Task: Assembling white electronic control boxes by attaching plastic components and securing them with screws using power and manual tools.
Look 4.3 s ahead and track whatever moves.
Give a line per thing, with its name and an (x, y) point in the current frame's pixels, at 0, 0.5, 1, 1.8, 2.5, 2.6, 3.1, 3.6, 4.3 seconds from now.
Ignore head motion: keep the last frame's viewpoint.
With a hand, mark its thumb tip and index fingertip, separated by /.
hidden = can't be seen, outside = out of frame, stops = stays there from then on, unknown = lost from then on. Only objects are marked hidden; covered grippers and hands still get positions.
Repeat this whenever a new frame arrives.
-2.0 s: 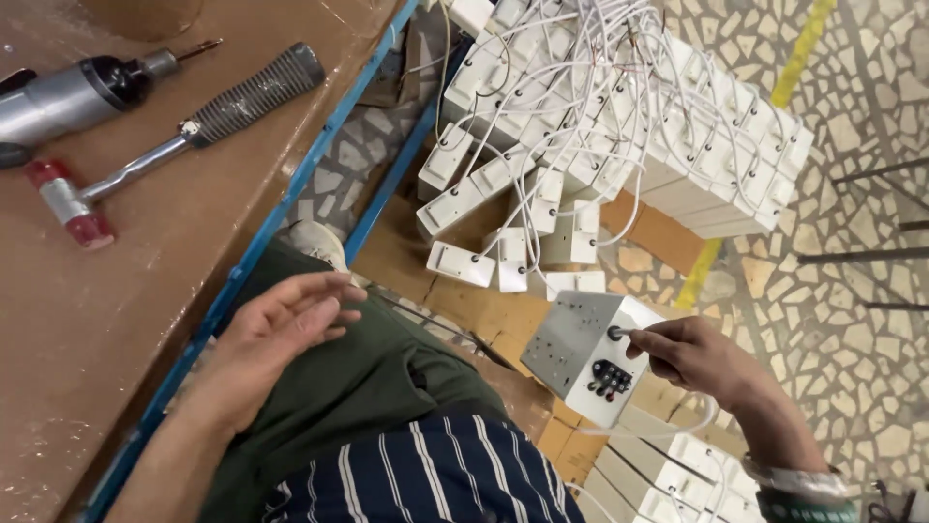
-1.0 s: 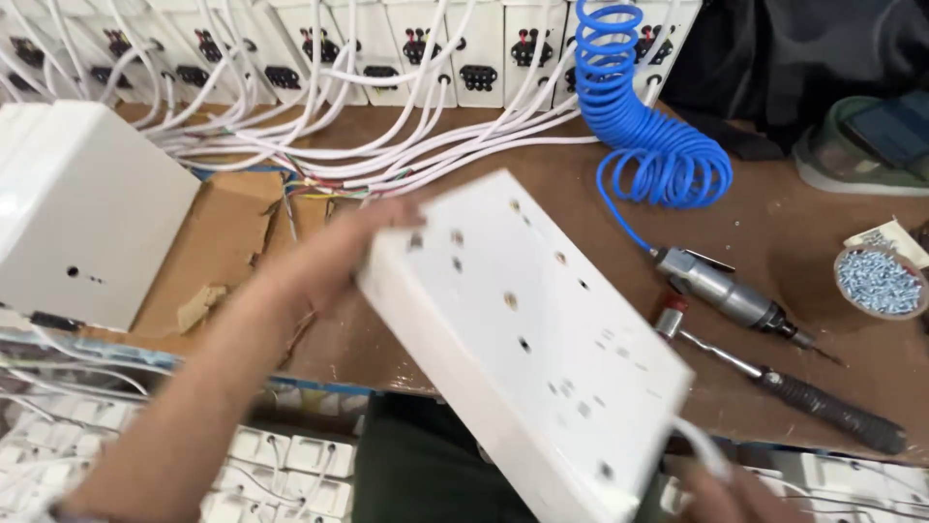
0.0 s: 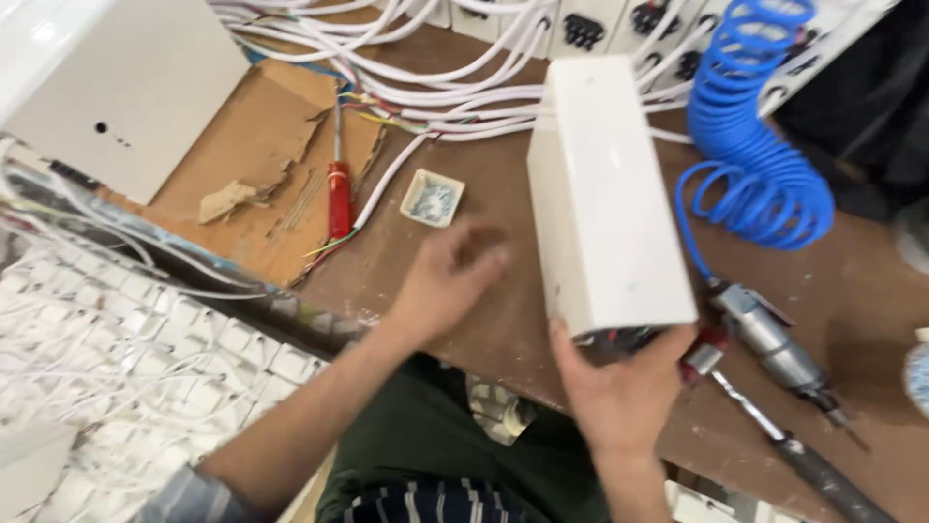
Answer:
square white plastic cover: hidden hidden hidden hidden outside outside outside (695, 415) (436, 281)
small square tray of screws: (431, 199) (431, 199) (445, 216) hidden hidden hidden (426, 210) stops
left hand: (500, 245)/(495, 217) (379, 179)/(380, 166) (434, 216)/(446, 217) (513, 243)/(514, 233) outside outside outside (693, 454)/(700, 388) (421, 298)/(428, 272)
right hand: (557, 319)/(663, 296) (588, 338)/(681, 299) (553, 383)/(571, 372) outside outside outside outside (711, 481)/(719, 421) (449, 316)/(468, 267)

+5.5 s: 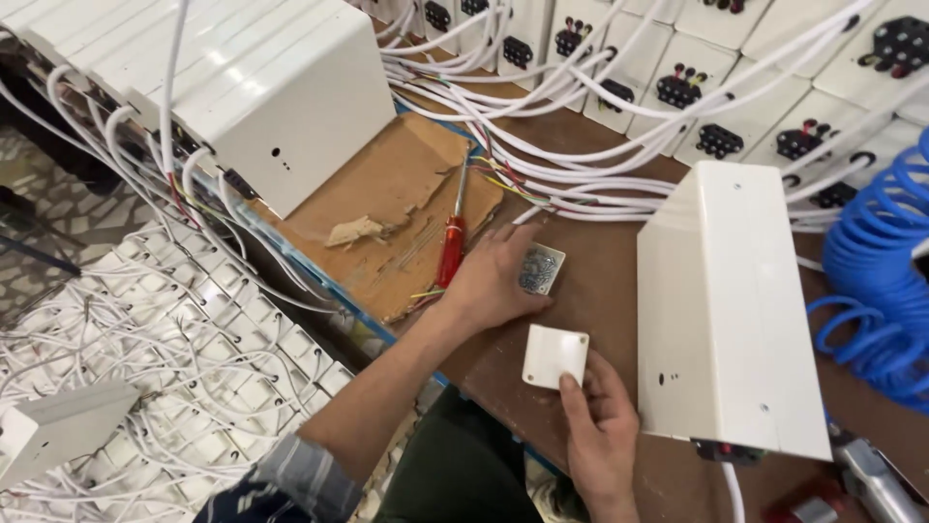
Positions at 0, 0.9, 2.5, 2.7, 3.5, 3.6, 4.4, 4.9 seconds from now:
square white plastic cover: (555, 357) (571, 367) outside outside (616, 505) (593, 487) (491, 456) (540, 399)
small square tray of screws: (539, 270) (450, 210) (433, 195) stops
left hand: (544, 302)/(537, 226) (433, 226)/(424, 164) outside outside (616, 518)/(619, 475) (591, 497)/(595, 458) (495, 465)/(499, 430) (534, 410)/(532, 379)
right hand: (570, 380)/(578, 347) (587, 389)/(595, 354) unknown

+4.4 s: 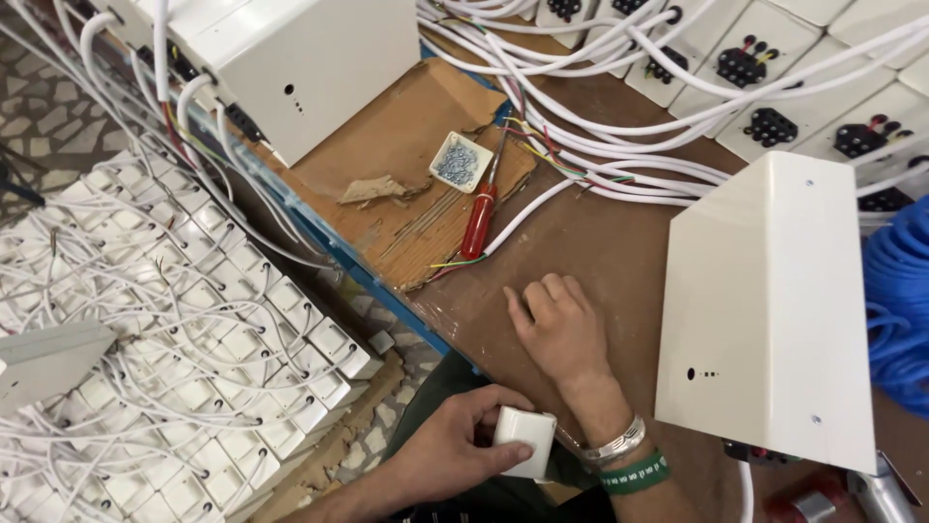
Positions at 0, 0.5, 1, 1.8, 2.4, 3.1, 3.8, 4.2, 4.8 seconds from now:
square white plastic cover: (523, 442) (575, 388) (599, 401) (605, 418) (595, 415) (599, 418) (605, 414) (606, 406) (601, 401)
left hand: (528, 452)/(530, 416) (570, 400)/(567, 366) (539, 350)/(541, 336) (629, 394)/(630, 384) (622, 381)/(626, 366) (586, 307)/(596, 306) (589, 313)/(582, 302) (582, 442)/(591, 439) (584, 448)/(591, 437)
right hand: (514, 291)/(537, 309) (597, 388)/(591, 370) (619, 407)/(608, 381) (616, 413)/(606, 382) (617, 418)/(604, 385) (626, 422)/(627, 380) (635, 422)/(633, 381) (637, 414)/(627, 380) (637, 415)/(631, 383)

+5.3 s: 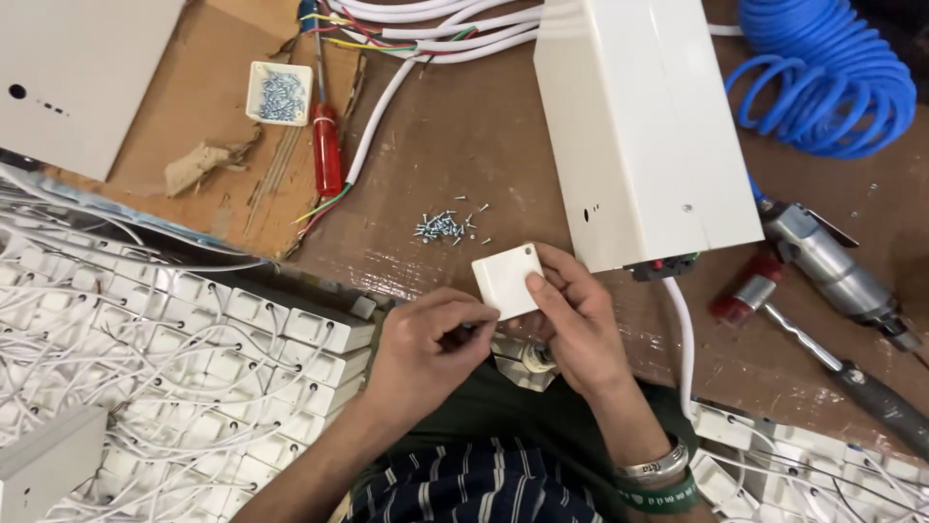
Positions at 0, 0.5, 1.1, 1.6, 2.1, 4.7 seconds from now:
square white plastic cover: (509, 280) (513, 278) (512, 298) (507, 336) (439, 344) (661, 342)
red-handled screwdriver: (324, 119) (324, 119) (324, 119) (324, 119) (292, 70) hidden
left hand: (487, 330)/(490, 314) (492, 324)/(490, 310) (503, 327)/(465, 268) (493, 334)/(507, 317) (424, 340)/(445, 319) (625, 340)/(655, 346)
right hand: (535, 277)/(524, 246) (542, 274)/(528, 246) (542, 291)/(530, 257) (516, 350)/(535, 299) (292, 159)/(317, 94) unknown

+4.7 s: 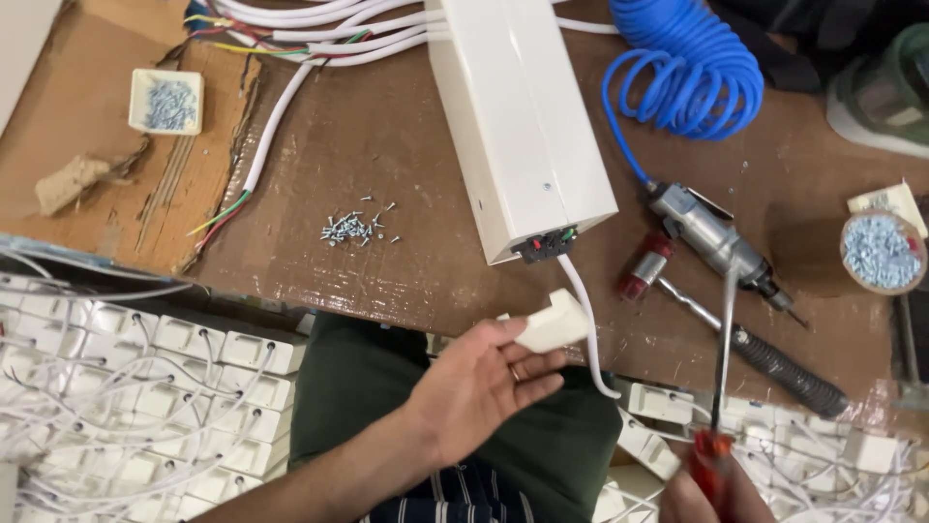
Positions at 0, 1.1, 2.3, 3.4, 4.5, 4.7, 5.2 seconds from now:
square white plastic cover: (552, 324) (578, 397) (564, 419) (534, 353) (528, 333) (516, 326) (524, 334)
red-handled screwdriver: hidden (638, 380) (634, 405) (607, 504) (641, 470) (644, 469) (644, 383)
left hand: (516, 324)/(550, 329) (540, 368)/(578, 386) (521, 391)/(560, 410) (504, 333)/(552, 345) (486, 312)/(542, 331) (476, 301)/(535, 325) (484, 309)/(545, 339)

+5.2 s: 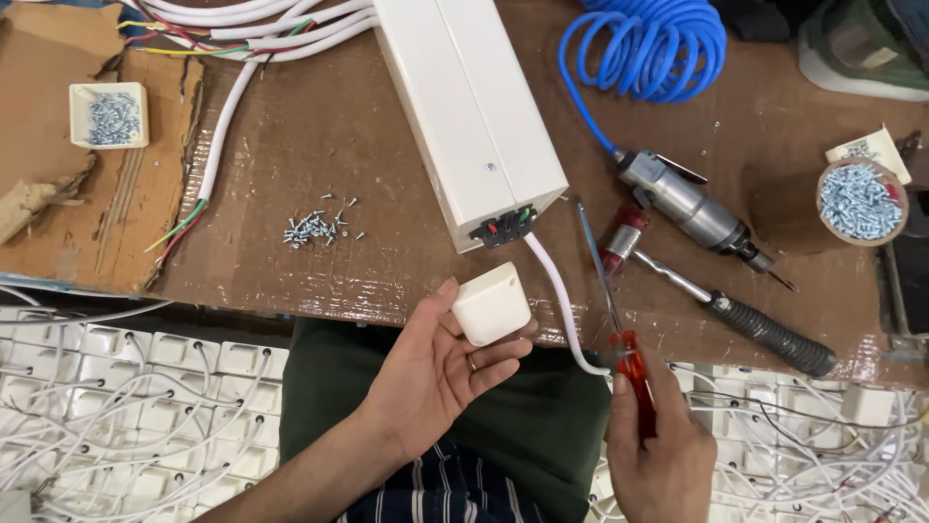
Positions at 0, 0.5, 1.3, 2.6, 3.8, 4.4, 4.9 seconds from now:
square white plastic cover: (491, 304) (483, 295) (485, 296) (477, 294) (472, 282) stops
red-handled screwdriver: (621, 337) (650, 351) (667, 378) (631, 352) (617, 443) (613, 443) (606, 441)
left hand: (445, 283)/(514, 305) (436, 278)/(510, 300) (439, 278)/(510, 299) (435, 282)/(501, 293) (428, 271)/(496, 281) (426, 269)/(503, 289) (437, 273)/(490, 277)
right hand: (622, 382)/(645, 342) (650, 398)/(675, 360) (677, 432)/(697, 394) (643, 405)/(657, 369) (655, 479)/(657, 453) (645, 480)/(651, 452) (628, 484)/(639, 441)

